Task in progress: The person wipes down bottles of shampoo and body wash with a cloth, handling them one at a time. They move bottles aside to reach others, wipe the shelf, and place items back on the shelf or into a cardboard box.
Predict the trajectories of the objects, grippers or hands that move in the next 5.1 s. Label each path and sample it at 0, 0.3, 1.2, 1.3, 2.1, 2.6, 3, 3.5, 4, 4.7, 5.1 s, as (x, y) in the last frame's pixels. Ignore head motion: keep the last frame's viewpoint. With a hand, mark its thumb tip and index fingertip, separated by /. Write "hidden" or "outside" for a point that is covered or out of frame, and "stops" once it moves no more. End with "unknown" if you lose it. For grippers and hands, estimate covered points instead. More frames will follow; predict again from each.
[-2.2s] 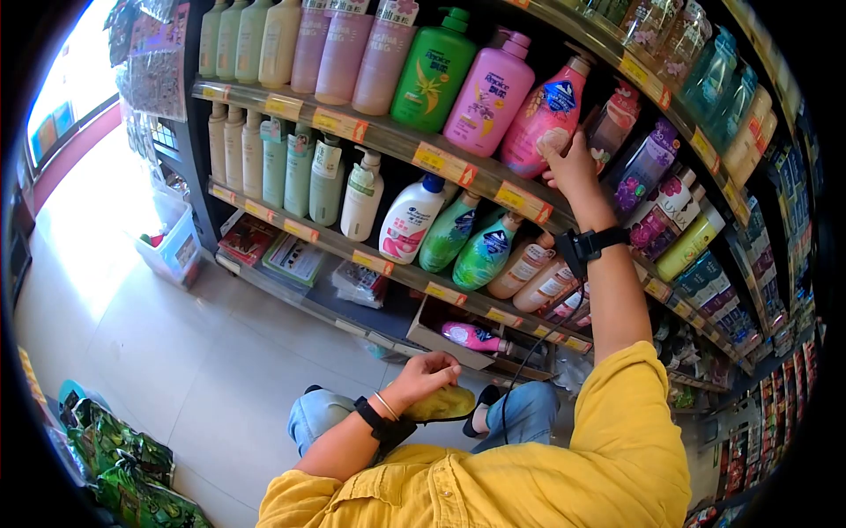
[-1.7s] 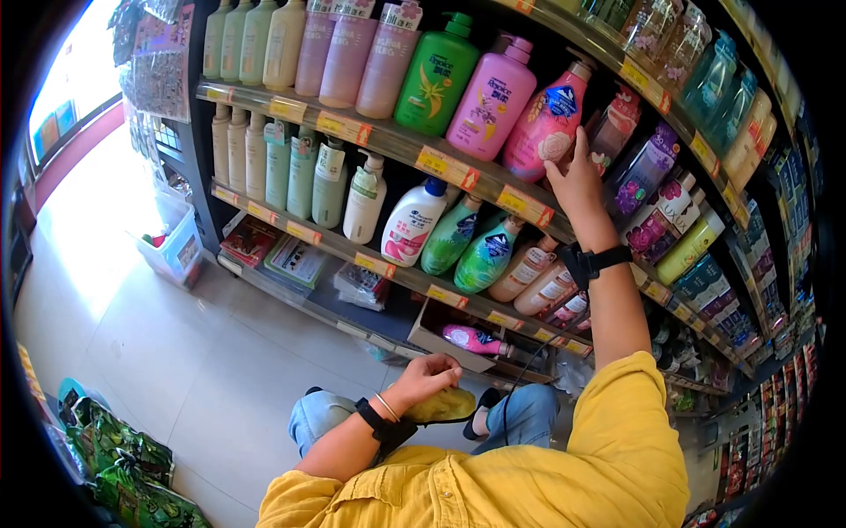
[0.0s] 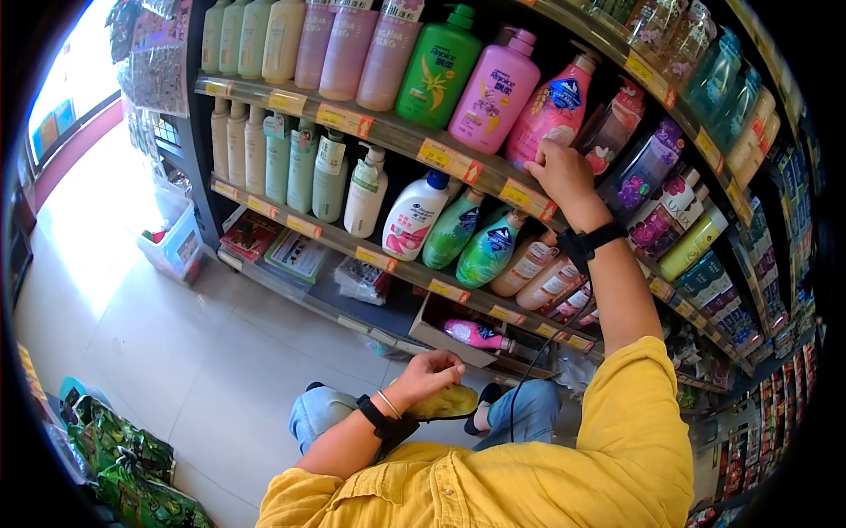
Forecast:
yellow-green cloth: (444, 401) (444, 401) (444, 399) (444, 399) (438, 393) (506, 405) (548, 403) (590, 400) (567, 396) (483, 333) (477, 338)
left hand: (463, 364)/(463, 364) (464, 363)/(462, 364) (462, 362)/(459, 366) (462, 362)/(457, 367) (448, 354)/(445, 359) (513, 359)/(513, 369) (556, 368)/(553, 368) (591, 402)/(583, 379) (566, 397)/(557, 371) (489, 332)/(489, 317) (488, 331)/(487, 317)
right hand: (530, 160)/(544, 156) (530, 160)/(543, 156) (530, 160)/(544, 158) (529, 159)/(543, 158) (560, 294)/(565, 287) (509, 420)/(511, 380) (555, 401)/(559, 380) (604, 392)/(610, 376) (586, 386)/(593, 367) (586, 303)/(594, 285) (607, 246)/(633, 221)

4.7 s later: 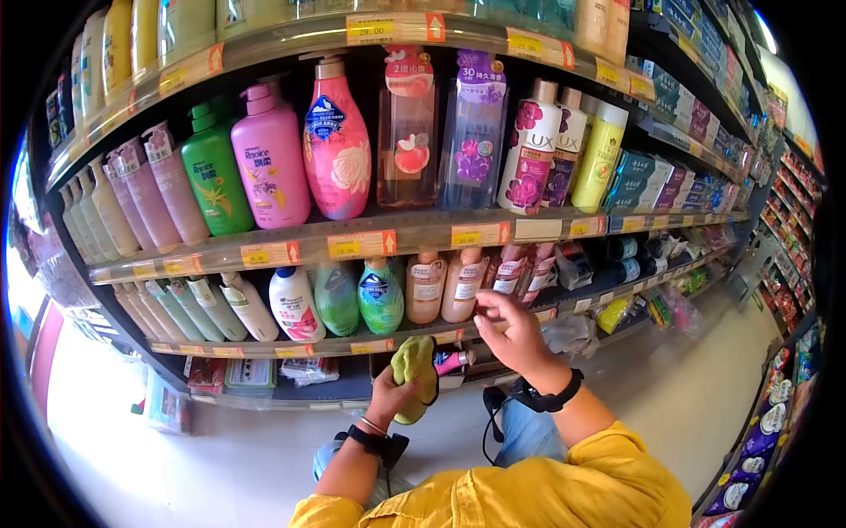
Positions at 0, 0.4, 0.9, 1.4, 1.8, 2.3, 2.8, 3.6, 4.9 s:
right hand: (479, 316)/(481, 292) (465, 247)/(479, 202) (448, 233)/(467, 189) (447, 244)/(463, 201) (448, 247)/(464, 203) (447, 254)/(463, 209) (448, 260)/(464, 215) unknown

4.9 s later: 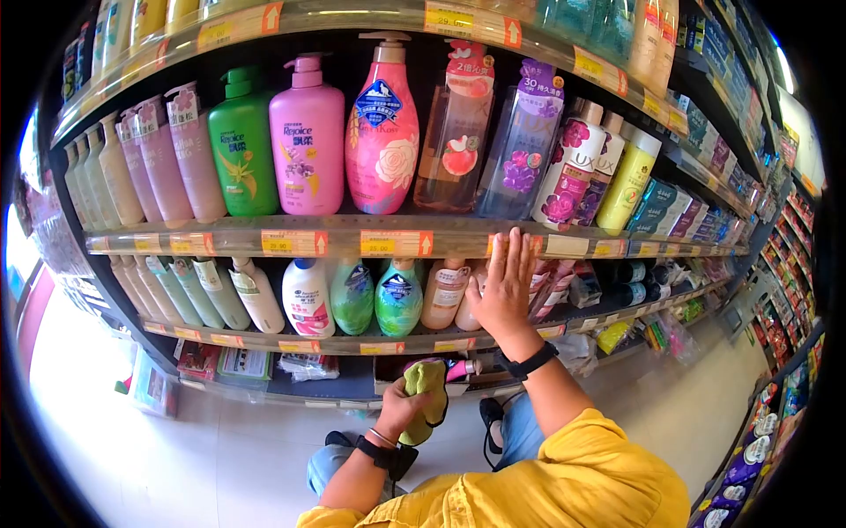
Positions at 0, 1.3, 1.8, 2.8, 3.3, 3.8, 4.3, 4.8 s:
right hand: (479, 272)/(503, 230) (368, 236)/(383, 185) (366, 229)/(394, 180) (512, 207)/(550, 175) (507, 197)/(551, 169) (503, 198)/(552, 168) (503, 196)/(555, 164) (502, 195)/(558, 163)

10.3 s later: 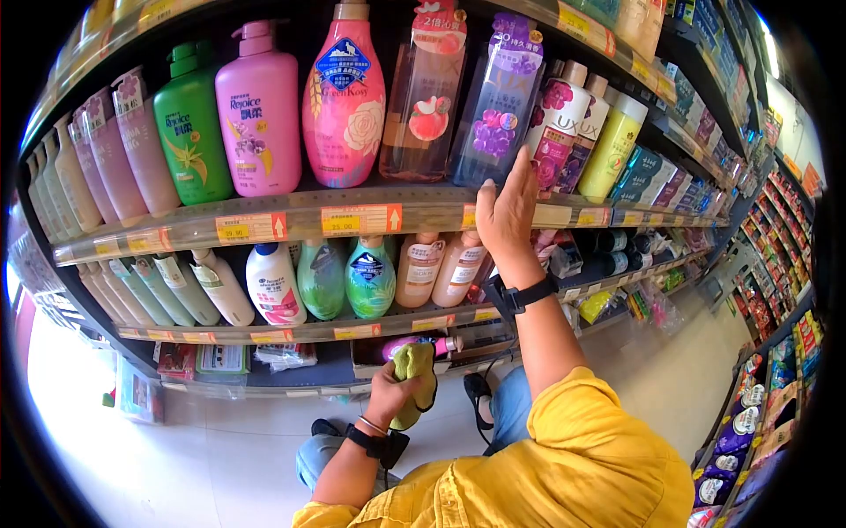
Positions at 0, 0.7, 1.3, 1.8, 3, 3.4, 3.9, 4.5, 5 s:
clear purple LUX body wash bottle: (497, 108) (497, 108) (497, 108) (497, 108) (498, 110) (497, 109) (497, 109) (498, 106) (499, 163)

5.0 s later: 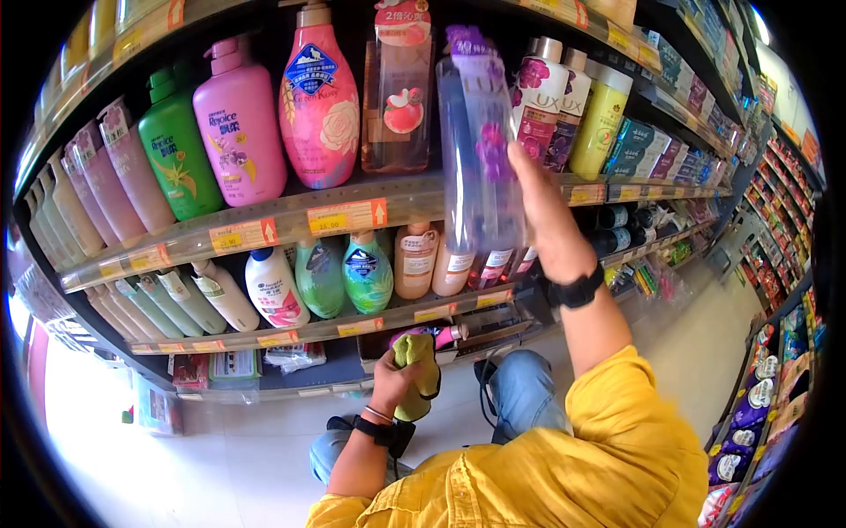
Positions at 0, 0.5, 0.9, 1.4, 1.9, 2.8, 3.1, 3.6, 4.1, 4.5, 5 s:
yellow-green cloth: (416, 371) (425, 406) (448, 412) (459, 397) (468, 400) (488, 393) (486, 394) (490, 413) (481, 424) (479, 420) (477, 417)
clear purple LUX body wash bottle: (478, 148) (452, 313) (469, 302) (455, 295) (465, 300) (478, 294) (479, 297) (476, 317) (462, 328) stops
left hand: (422, 358)/(417, 342) (424, 353)/(432, 340) (438, 393)/(447, 348) (451, 374)/(444, 337) (461, 374)/(453, 343) (479, 368)/(460, 337) (477, 372)/(461, 340) (480, 390)/(471, 347) (468, 396)/(464, 356) (467, 388)/(464, 355) (464, 379)/(465, 354)
right hand: (516, 140)/(488, 164) (483, 330)/(463, 310) (495, 328)/(480, 307) (478, 321)/(467, 296) (488, 325)/(475, 305) (499, 314)/(489, 296) (510, 305)/(487, 295) (522, 331)/(481, 306) (507, 344)/(471, 316) (503, 341)/(473, 314) (501, 339)/(474, 309)

